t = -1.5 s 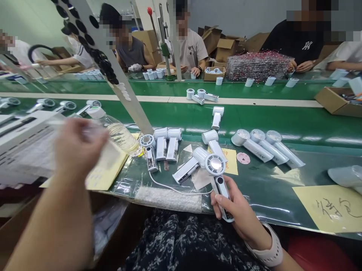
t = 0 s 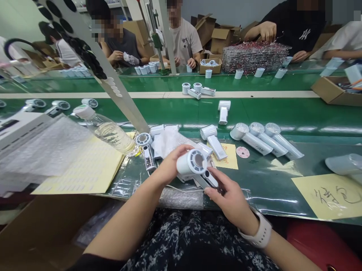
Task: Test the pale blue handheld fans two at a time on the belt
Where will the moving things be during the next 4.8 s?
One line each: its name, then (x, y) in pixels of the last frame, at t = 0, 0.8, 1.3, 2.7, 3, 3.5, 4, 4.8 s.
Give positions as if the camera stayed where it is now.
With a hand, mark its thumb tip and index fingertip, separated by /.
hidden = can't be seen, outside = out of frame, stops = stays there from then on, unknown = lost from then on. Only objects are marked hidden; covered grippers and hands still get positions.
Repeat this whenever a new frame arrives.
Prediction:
clear bubble wrap bag: (170, 145) (154, 156) (151, 159) hidden hidden hidden hidden hidden
pale blue handheld fan: (189, 166) (189, 166) (189, 166) (189, 166) (197, 157) (172, 167) (158, 165) (156, 164)
pale blue handheld fan: (224, 111) (224, 111) (224, 111) hidden (226, 121) (187, 160) (176, 152) (179, 151)
white charging cable: (180, 190) (180, 190) (180, 190) (180, 190) (180, 190) (180, 190) (191, 200) (171, 211)
left hand: (194, 160)/(195, 153) (192, 161)/(203, 152) (192, 166)/(206, 152) (140, 172)/(144, 169) (197, 168)/(195, 157) (160, 160)/(183, 167) (137, 164)/(172, 160) (134, 152)/(171, 160)

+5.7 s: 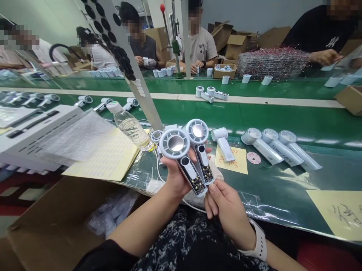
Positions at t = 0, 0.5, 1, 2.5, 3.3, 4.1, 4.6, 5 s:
pale blue handheld fan: (182, 160) (184, 155) (180, 162) (185, 154) (207, 166) (210, 166) (208, 163) (216, 172)
pale blue handheld fan: (201, 151) (199, 147) (198, 153) (230, 165) (240, 170) (241, 172) (239, 173) (246, 176)
white charging cable: (191, 206) (199, 204) (200, 198) (193, 192) stops
left hand: (163, 155)/(193, 163) (164, 143)/(191, 155) (158, 151)/(188, 161) (188, 165)/(195, 160) (212, 184)/(213, 164) (216, 177)/(214, 165) (216, 172)/(213, 165) (213, 166)/(209, 166)
right hand: (209, 179)/(211, 200) (219, 183)/(220, 197) (213, 168)/(211, 173) (212, 184)/(213, 165) (233, 180)/(230, 167) (237, 178)/(232, 170) (234, 179)/(228, 173) (254, 168)/(234, 175)

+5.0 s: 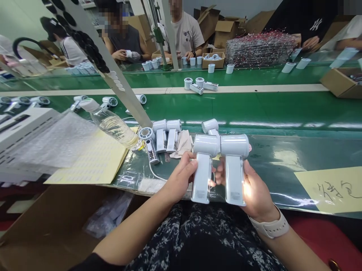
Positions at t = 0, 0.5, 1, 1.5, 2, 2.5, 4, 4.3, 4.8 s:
pale blue handheld fan: (204, 166) (208, 170) (205, 167) (214, 171) (213, 173) (207, 199) hidden (127, 157) (232, 166)
pale blue handheld fan: (235, 167) (245, 170) (250, 175) (245, 174) (241, 177) (250, 230) hidden (327, 170) (248, 191)
left hand: (201, 160)/(199, 160) (209, 181)/(211, 163) (201, 164)/(209, 162) (211, 172)/(211, 160) (213, 173)/(208, 163) (209, 191)/(204, 170) unknown
right hand: (242, 158)/(223, 166) (247, 159)/(231, 163) (251, 161)/(236, 166) (244, 159)/(235, 152) (238, 165)/(230, 155) (245, 177)/(236, 165) unknown

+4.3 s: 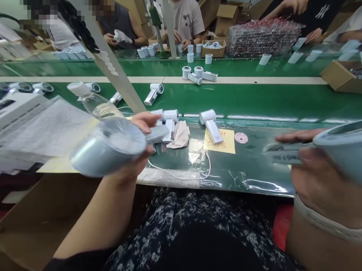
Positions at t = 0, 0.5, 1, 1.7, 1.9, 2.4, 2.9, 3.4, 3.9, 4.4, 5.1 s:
pale blue handheld fan: (122, 143) (226, 152) (296, 145) (350, 139) stops
pale blue handheld fan: (317, 151) (255, 174) (323, 152) outside stops
pale blue handheld fan: (170, 124) (170, 124) (170, 123) (173, 123) (180, 143) (158, 152) (157, 156) (169, 147) (152, 140) (155, 144) (161, 146)
pale blue handheld fan: (211, 125) (211, 125) (211, 125) (208, 127) (202, 131) (167, 146) (171, 153) (176, 140) (161, 128) (164, 133) (171, 137)
white charging cable: (178, 178) (178, 178) (178, 178) (178, 178) (178, 178) (173, 184) (176, 191) (175, 188) (165, 193) (166, 190) (170, 195)
left hand: (150, 147)/(149, 131) (224, 174)/(211, 127) (170, 129)/(163, 126) (179, 135)/(172, 127) (179, 137)/(190, 143) (144, 143)/(173, 150) (146, 142)/(173, 156) (150, 139)/(181, 150) (130, 133)/(171, 144) (135, 137)/(172, 146) (138, 135)/(173, 147)
right hand: (279, 149)/(279, 127) (204, 180)/(222, 132) unknown

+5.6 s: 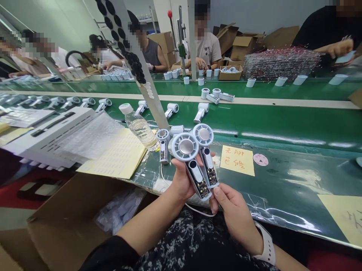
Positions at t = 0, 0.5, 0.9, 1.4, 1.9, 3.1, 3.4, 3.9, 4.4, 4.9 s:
pale blue handheld fan: (192, 165) (188, 154) (204, 151) (211, 160) (211, 161) (210, 162) (205, 174) (167, 194) (188, 185) (194, 186)
pale blue handheld fan: (207, 154) (201, 148) (247, 163) (250, 166) (249, 169) (244, 174) (226, 174) (182, 190) (206, 192) (212, 192)
white charging cable: (195, 210) (203, 187) stops
pale pink wiping cloth: (191, 155) (191, 155) (191, 155) (191, 155) (191, 155) (191, 155) (191, 155) (196, 153) (219, 163) (224, 156)
left hand: (173, 158)/(200, 167) (186, 154)/(200, 148) (202, 152)/(208, 154) (221, 176)/(219, 159) (221, 178)/(219, 160) (220, 172)/(216, 164) (196, 169)/(213, 178) (153, 183)/(174, 191) (175, 168)/(198, 191) (185, 169)/(202, 194)
right hand: (212, 184)/(213, 205) (227, 177)/(222, 172) (235, 172)/(236, 159) (244, 174)/(239, 166) (243, 177)/(237, 170) (240, 176)/(235, 173) (225, 170)/(216, 159) (200, 154)/(195, 155) (219, 172)/(216, 152) (225, 153)/(216, 159)

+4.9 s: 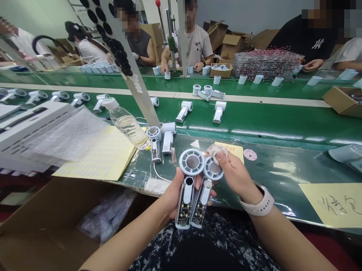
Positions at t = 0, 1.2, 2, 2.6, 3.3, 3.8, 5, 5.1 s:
pale blue handheld fan: (188, 185) (181, 172) (206, 161) (194, 162) (214, 159) (216, 163) (222, 170) (222, 170)
pale blue handheld fan: (206, 190) (196, 156) (231, 170) (233, 172) (253, 173) (266, 170) (253, 176) (254, 176)
pale pink wiping cloth: (217, 153) hidden hidden hidden hidden (206, 139) stops
left hand: (178, 168)/(196, 192) (177, 169)/(192, 173) (205, 160)/(212, 150) (192, 163)/(203, 153) (215, 154)/(219, 154) (220, 159)/(219, 151) (225, 166)/(222, 155) (225, 166)/(221, 155)
right hand: (218, 150)/(209, 156) (211, 151)/(207, 141) (236, 172)/(225, 158) (238, 174)/(230, 160) (262, 164)/(245, 164) (259, 180)/(254, 164) (263, 169)/(245, 168) (263, 169)/(246, 166)

